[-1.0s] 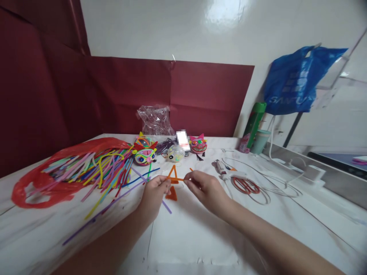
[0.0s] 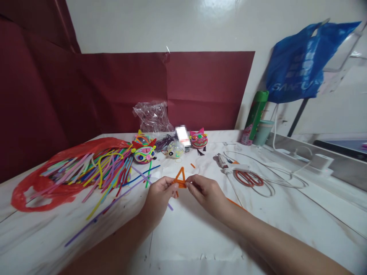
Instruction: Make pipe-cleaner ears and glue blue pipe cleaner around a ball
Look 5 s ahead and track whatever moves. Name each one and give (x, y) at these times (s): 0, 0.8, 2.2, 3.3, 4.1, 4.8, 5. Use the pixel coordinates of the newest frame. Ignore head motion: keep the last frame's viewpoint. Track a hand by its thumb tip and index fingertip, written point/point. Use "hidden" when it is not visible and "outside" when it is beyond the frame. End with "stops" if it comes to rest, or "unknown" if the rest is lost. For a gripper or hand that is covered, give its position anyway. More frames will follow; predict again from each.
orange pipe cleaner bent into a triangular ear: (181, 180) (181, 181) (181, 187) (177, 184) (181, 187) stops
left hand: (178, 184)/(177, 187) (176, 181)/(176, 188) (176, 178)/(178, 191) (181, 188)/(179, 190) (183, 191)/(183, 193) (184, 192)/(185, 195) (183, 191)/(184, 195)
right hand: (188, 184)/(186, 187) (185, 182)/(187, 192) (189, 192)/(189, 195) (187, 190)/(184, 194) (189, 188)/(188, 190) (190, 196)/(182, 196) (189, 196)/(181, 196)

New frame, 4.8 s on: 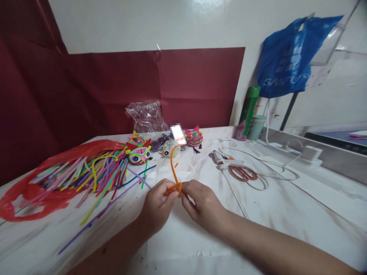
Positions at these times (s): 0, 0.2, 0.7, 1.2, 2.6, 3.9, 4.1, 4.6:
orange pipe cleaner bent into a triangular ear: (175, 189) (175, 189) (174, 186) (179, 181) (178, 184) (179, 188) (181, 190) (175, 183)
left hand: (178, 191)/(180, 194) (177, 190)/(179, 194) (178, 190)/(169, 179) (172, 182)/(167, 181) (176, 186)/(174, 188) (177, 187)/(174, 196) (179, 187)/(175, 197) (172, 183)/(170, 188)
right hand: (184, 195)/(176, 196) (183, 195)/(176, 196) (181, 194)/(177, 201) (184, 185)/(181, 193) (183, 187)/(179, 193) (179, 196)/(169, 183) (181, 191)/(176, 191) (181, 189)/(181, 195)

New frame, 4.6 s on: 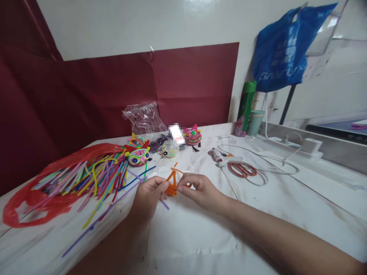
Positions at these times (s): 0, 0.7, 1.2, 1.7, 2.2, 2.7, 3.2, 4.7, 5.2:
left hand: (169, 184)/(168, 189) (169, 188)/(170, 192) (167, 185)/(169, 188) (175, 190)/(174, 191) (168, 184)/(170, 195) (171, 186)/(171, 187) (173, 191)/(173, 192) (173, 190)/(175, 190) (176, 192)/(174, 187)

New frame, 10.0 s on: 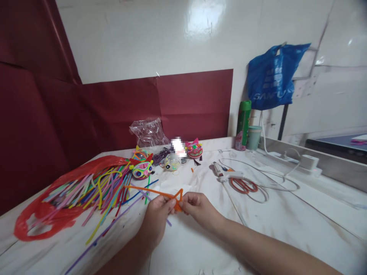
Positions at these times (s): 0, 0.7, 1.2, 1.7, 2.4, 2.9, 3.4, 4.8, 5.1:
left hand: (177, 200)/(173, 206) (176, 199)/(173, 205) (176, 199)/(174, 205) (180, 204)/(177, 210) (176, 198)/(175, 201) (176, 197)/(175, 200) (179, 201)/(177, 203) (186, 214)/(183, 220) (183, 215)/(182, 221)
right hand: (177, 204)/(184, 209) (177, 206)/(184, 211) (176, 204)/(184, 212) (185, 189)/(183, 200) (184, 199)/(183, 202) (182, 198)/(181, 199) (182, 202)/(182, 209) (180, 205)/(183, 206) (178, 206)/(182, 207)

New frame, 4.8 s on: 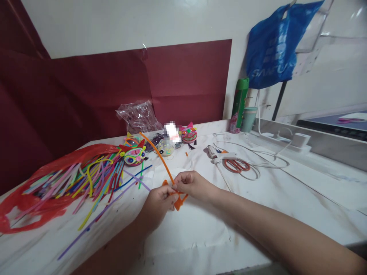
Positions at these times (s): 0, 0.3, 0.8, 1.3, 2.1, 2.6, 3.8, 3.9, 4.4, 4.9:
left hand: (178, 196)/(175, 202) (175, 197)/(174, 203) (166, 189)/(165, 193) (163, 186)/(167, 190) (166, 182)/(168, 187) (166, 182)/(167, 192) (171, 190)/(170, 196) (171, 190)/(169, 196) (168, 186)/(167, 192) (167, 184)/(167, 190)
right hand: (171, 188)/(175, 189) (170, 189)/(174, 189) (173, 190)/(170, 193) (167, 189)/(174, 195) (169, 186)/(174, 186) (171, 187)/(176, 189) (171, 181)/(178, 188) (171, 179)/(178, 188) (177, 170)/(177, 184) (170, 190)/(176, 193)

